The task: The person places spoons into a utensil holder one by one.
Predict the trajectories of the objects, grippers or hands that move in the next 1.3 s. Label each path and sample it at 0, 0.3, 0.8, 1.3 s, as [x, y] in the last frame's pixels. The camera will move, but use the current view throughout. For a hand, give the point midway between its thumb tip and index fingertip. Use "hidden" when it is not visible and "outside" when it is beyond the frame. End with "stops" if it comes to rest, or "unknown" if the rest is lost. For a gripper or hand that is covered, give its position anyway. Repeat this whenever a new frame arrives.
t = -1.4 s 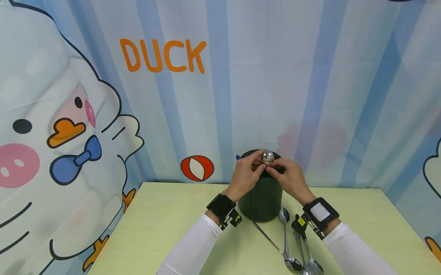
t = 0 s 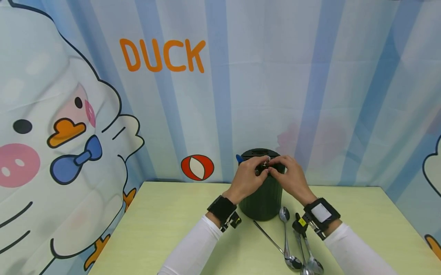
left hand: [265, 161] [266, 160] [270, 184] [270, 210]
right hand: [265, 164] [269, 159] [279, 177] [278, 203]

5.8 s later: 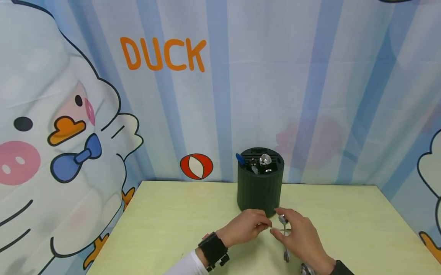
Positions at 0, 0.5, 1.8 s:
long-handled steel soup spoon: [274, 228] [272, 209] hidden
left hand: [266, 221] [264, 207] unknown
right hand: [268, 213] [278, 188] unknown

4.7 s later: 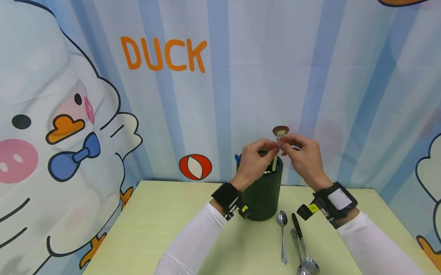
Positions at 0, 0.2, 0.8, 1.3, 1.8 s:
right hand: [273, 141] [273, 141] [271, 145] [270, 150] unknown

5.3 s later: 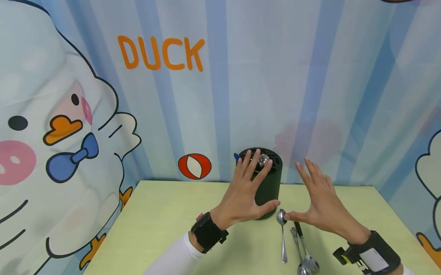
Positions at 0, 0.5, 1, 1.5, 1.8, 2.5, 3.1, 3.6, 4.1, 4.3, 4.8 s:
oval steel teaspoon: [283, 233] [283, 233] [283, 233] [283, 233] [283, 233] [283, 232] [283, 233] [285, 231] [289, 218] [291, 214] [284, 210]
left hand: [269, 180] [275, 219] [278, 226] [280, 235] [280, 239] [279, 244] [279, 247] [280, 248] [286, 240] [281, 220] [275, 198]
right hand: [285, 186] [287, 211] [285, 228] [283, 234] [284, 232] [281, 225] [282, 227] [281, 225] [284, 214] [284, 208] [276, 206]

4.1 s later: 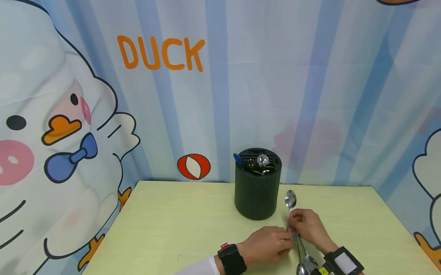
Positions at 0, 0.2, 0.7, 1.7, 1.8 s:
oval steel teaspoon: [289, 218] [290, 214] [283, 210] [271, 203] [270, 202]
left hand: [285, 240] [280, 220] [274, 198] [268, 195] [268, 194]
right hand: [283, 214] [283, 208] [275, 206] [267, 200] [266, 198]

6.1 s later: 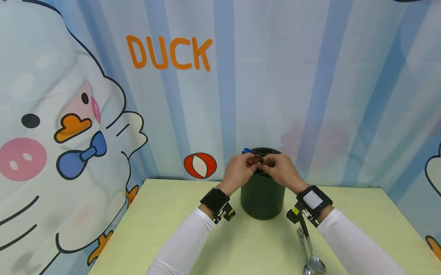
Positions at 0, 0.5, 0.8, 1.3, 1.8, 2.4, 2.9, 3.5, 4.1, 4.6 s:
left hand: [255, 162] [254, 164] [255, 164] [253, 152] [268, 176] [296, 221] [302, 240] [299, 246] [295, 245] [292, 238]
right hand: [256, 164] [257, 165] [258, 164] [264, 153] [283, 171] [303, 209] [303, 230] [299, 251] [302, 256] [299, 246]

